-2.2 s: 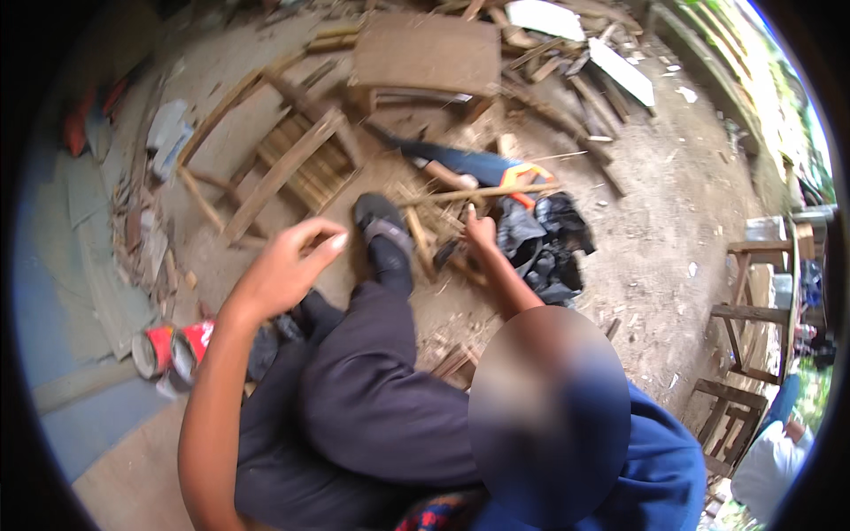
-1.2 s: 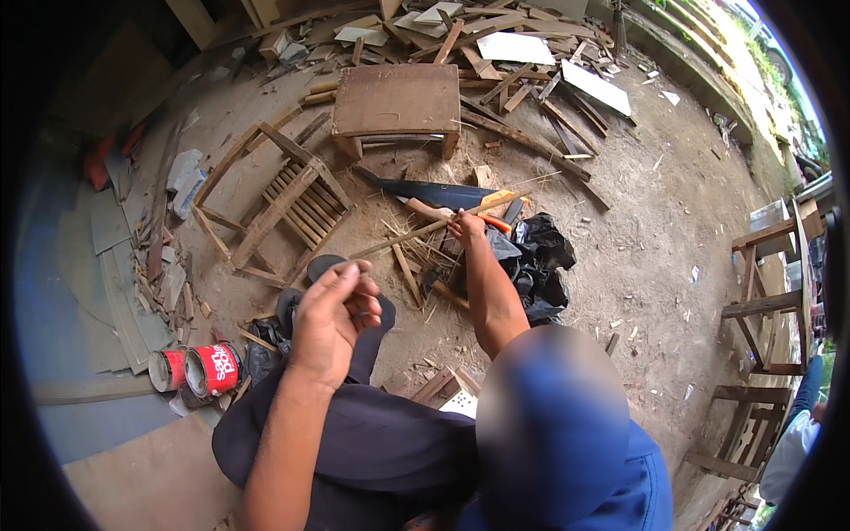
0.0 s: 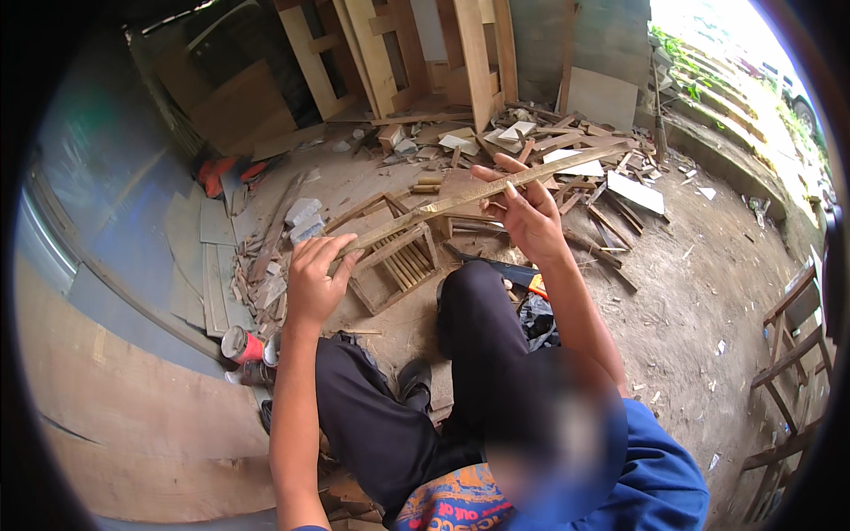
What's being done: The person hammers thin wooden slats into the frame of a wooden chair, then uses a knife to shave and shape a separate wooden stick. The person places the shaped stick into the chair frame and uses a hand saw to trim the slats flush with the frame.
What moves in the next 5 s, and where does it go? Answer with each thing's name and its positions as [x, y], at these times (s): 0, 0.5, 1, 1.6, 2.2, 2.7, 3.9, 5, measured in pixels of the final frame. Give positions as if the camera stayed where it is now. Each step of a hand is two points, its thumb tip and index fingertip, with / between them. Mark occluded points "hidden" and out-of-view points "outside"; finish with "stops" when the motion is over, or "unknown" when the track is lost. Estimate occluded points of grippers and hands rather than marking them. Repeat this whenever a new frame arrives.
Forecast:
long thin bamboo strip: [478, 194] [431, 220] [420, 238] [378, 261] [378, 273] [356, 284] [371, 337] [361, 291]
machete with wooden handle: [471, 267] [471, 267] [471, 267] [471, 267] [471, 267] [471, 267] [471, 267] [461, 286]
left hand: [358, 255]/[351, 237] [318, 254]/[312, 250] [327, 266]/[322, 240] [371, 272]/[370, 265] [376, 277]/[370, 275] [367, 290]/[358, 287] [338, 326]/[333, 323] [327, 299]/[326, 292]
right hand: [514, 186]/[498, 157] [470, 210]/[456, 200] [447, 224]/[434, 220] [470, 285]/[469, 293] [475, 288]/[478, 276] [502, 346]/[509, 345] [494, 308]/[496, 293] [476, 318]/[480, 331]

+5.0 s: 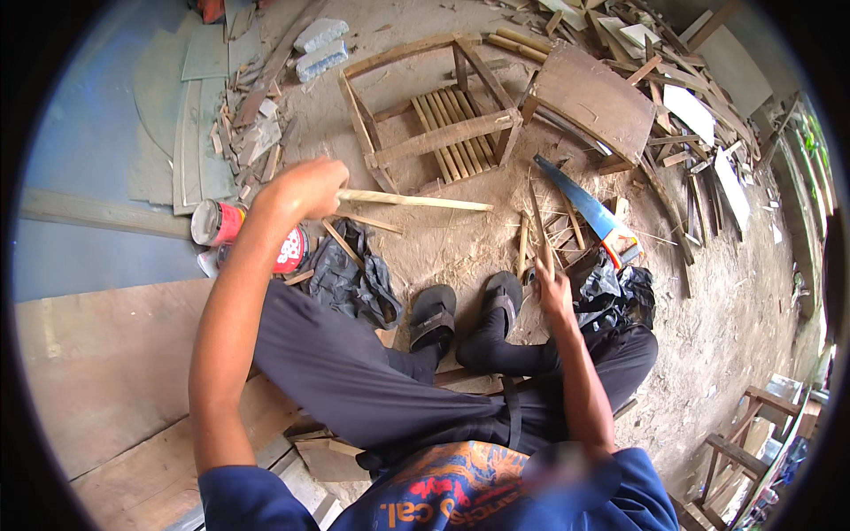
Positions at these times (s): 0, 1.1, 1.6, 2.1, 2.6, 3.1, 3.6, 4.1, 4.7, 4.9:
long thin bamboo strip: [392, 199] [423, 178] [418, 203] [420, 203] [424, 197] [419, 190] [416, 188] [417, 195] [419, 190] [425, 183]
machete with wooden handle: [539, 223] [481, 221] [434, 232] [458, 247] [472, 232] [479, 247] [482, 249] [473, 229] [480, 252] [483, 249]
left hand: [334, 206]/[333, 192] [392, 133]/[386, 126] [369, 174]/[370, 164] [360, 164]/[360, 154] [364, 155]/[366, 148] [359, 141]/[361, 135] [352, 136]/[353, 130] [358, 151]/[365, 148] [358, 144]/[364, 138] [368, 132]/[367, 120]
right hand: [538, 263]/[534, 279] [471, 298]/[481, 286] [448, 312]/[457, 286] [459, 302]/[468, 286] [469, 291]/[478, 282] [471, 286]/[481, 284] [473, 288]/[483, 288] [460, 294]/[472, 272] [471, 292]/[480, 291] [472, 288]/[482, 290]

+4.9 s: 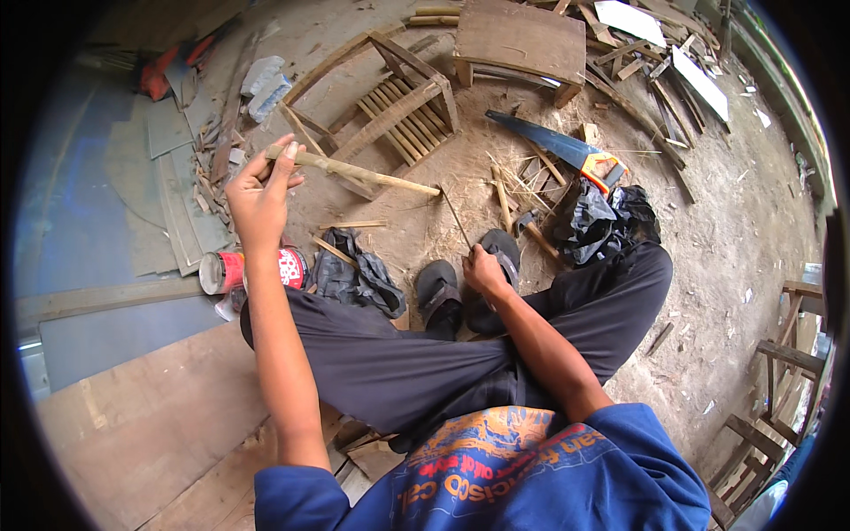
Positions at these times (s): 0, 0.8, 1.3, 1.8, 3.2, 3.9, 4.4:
machete with wooden handle: [454, 215] [435, 206] [460, 215] [433, 197] [404, 205] [431, 204] [444, 212]
left hand: [290, 147]/[290, 138] [282, 157]/[285, 152] [284, 140]/[286, 121] [292, 145]/[299, 130] [303, 170]/[299, 164] [308, 165]/[303, 160] [306, 156]/[300, 152]
right hand: [463, 257]/[474, 256] [456, 257]/[463, 248] [472, 250]/[479, 247] [449, 248]/[458, 247] [434, 260]/[436, 242] [447, 252]/[456, 245] [456, 252]/[464, 247]

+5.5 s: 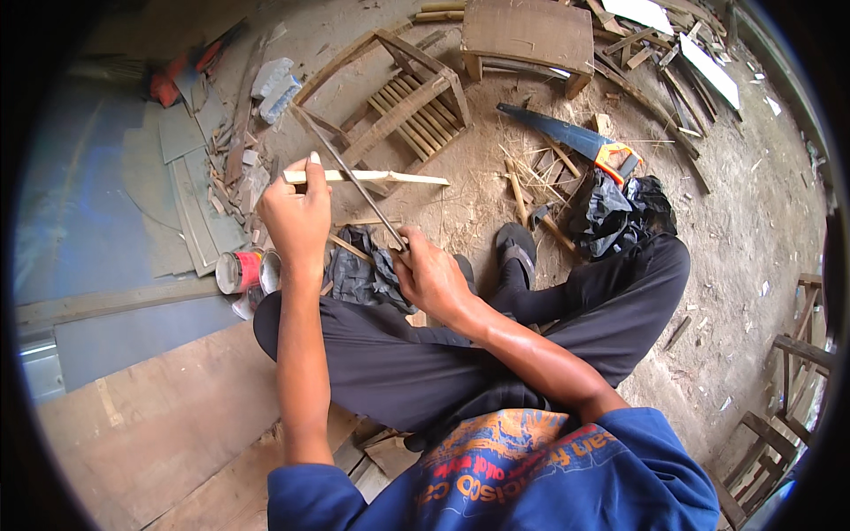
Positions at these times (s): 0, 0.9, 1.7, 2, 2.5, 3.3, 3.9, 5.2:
long thin bamboo strip: [365, 175] [370, 179] [362, 183] [371, 197] [374, 216] [373, 214] [371, 212] [374, 203]
machete with wooden handle: [360, 187] [402, 185] [385, 204] [387, 223] [435, 226] [420, 226] [415, 232] [424, 219]
left hand: [316, 161]/[317, 165] [326, 152]/[324, 155] [314, 159]/[326, 196] [324, 190]/[348, 223] [325, 215]/[351, 242] [323, 211]/[349, 243] [320, 205]/[346, 238] [316, 193]/[346, 229]
right hand: [399, 259]/[406, 233] [430, 254]/[434, 233] [428, 272]/[429, 243] [436, 290]/[437, 264] [463, 288]/[465, 265] [455, 283]/[454, 262] [454, 283]/[454, 266] [464, 266]/[470, 258]

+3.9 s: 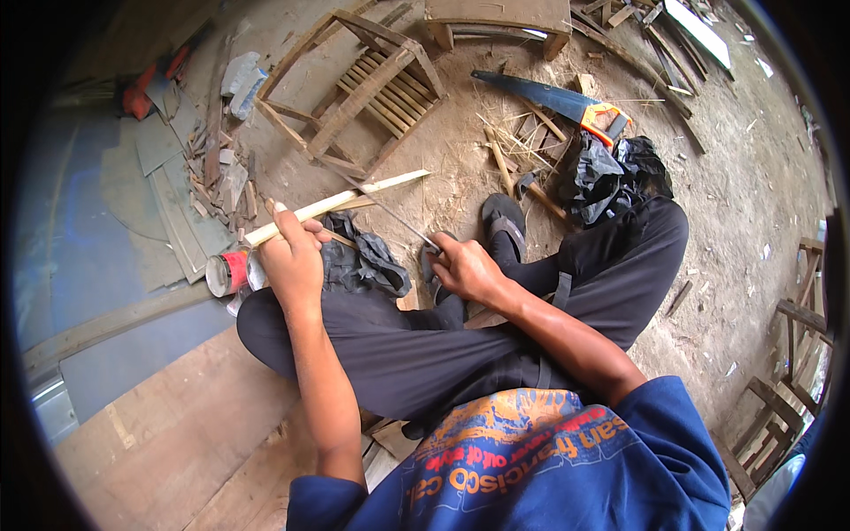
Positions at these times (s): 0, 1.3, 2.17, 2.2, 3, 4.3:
long thin bamboo strip: [336, 200] [339, 190] [341, 187] [339, 189] [331, 169] [339, 180]
machete with wooden handle: [392, 212] [403, 196] [438, 199] [439, 204] [445, 194] [438, 204]
left hand: [281, 202]/[314, 231] [275, 190]/[313, 221] [279, 186]/[313, 218] [280, 185]/[313, 218] [275, 161]/[304, 201] [279, 176]/[298, 218]
right hand: [437, 262]/[436, 244] [449, 242]/[454, 233] [458, 240]/[463, 236] [457, 240]/[464, 236] [465, 239]/[471, 237] [456, 235]/[464, 234]

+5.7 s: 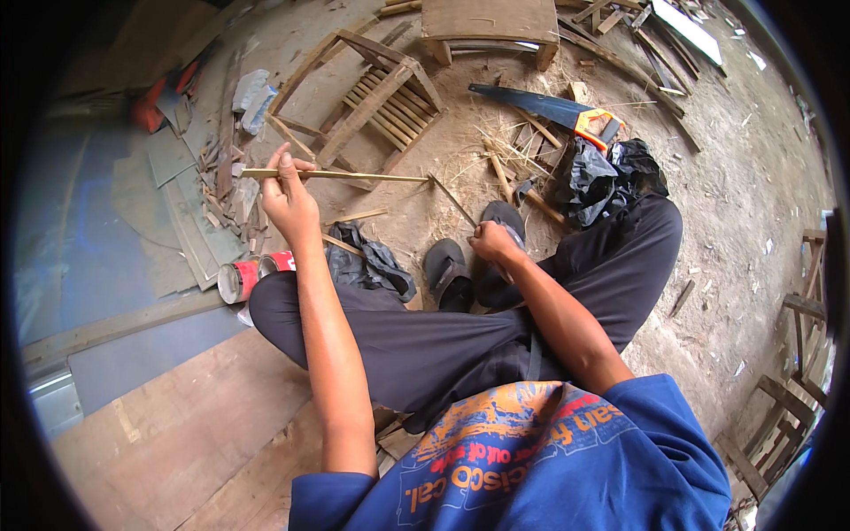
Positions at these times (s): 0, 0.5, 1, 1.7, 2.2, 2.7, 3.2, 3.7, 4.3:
long thin bamboo strip: [335, 175] [324, 185] [326, 184] [328, 182] [338, 186] [334, 180] [358, 119] [491, 48] [402, 134]
machete with wooden handle: [456, 202] [420, 203] [417, 210] [414, 216] [431, 202] [426, 205] [554, 138] outside [339, 83]
left hand: [284, 157]/[290, 145] [284, 176]/[285, 168] [288, 175]/[291, 169] [298, 176]/[294, 164] [305, 182]/[317, 177] [302, 171]/[311, 162] [256, 212]/[265, 204] [359, 160]/[372, 159] [356, 159]/[334, 134]
right hand: [469, 239]/[480, 243] [440, 245]/[449, 240] [440, 255]/[447, 247] [435, 261]/[440, 252] [460, 244]/[463, 243] [459, 244]/[463, 243] [510, 165]/[513, 169] [449, 38]/[474, 29] [401, 174]/[407, 156]

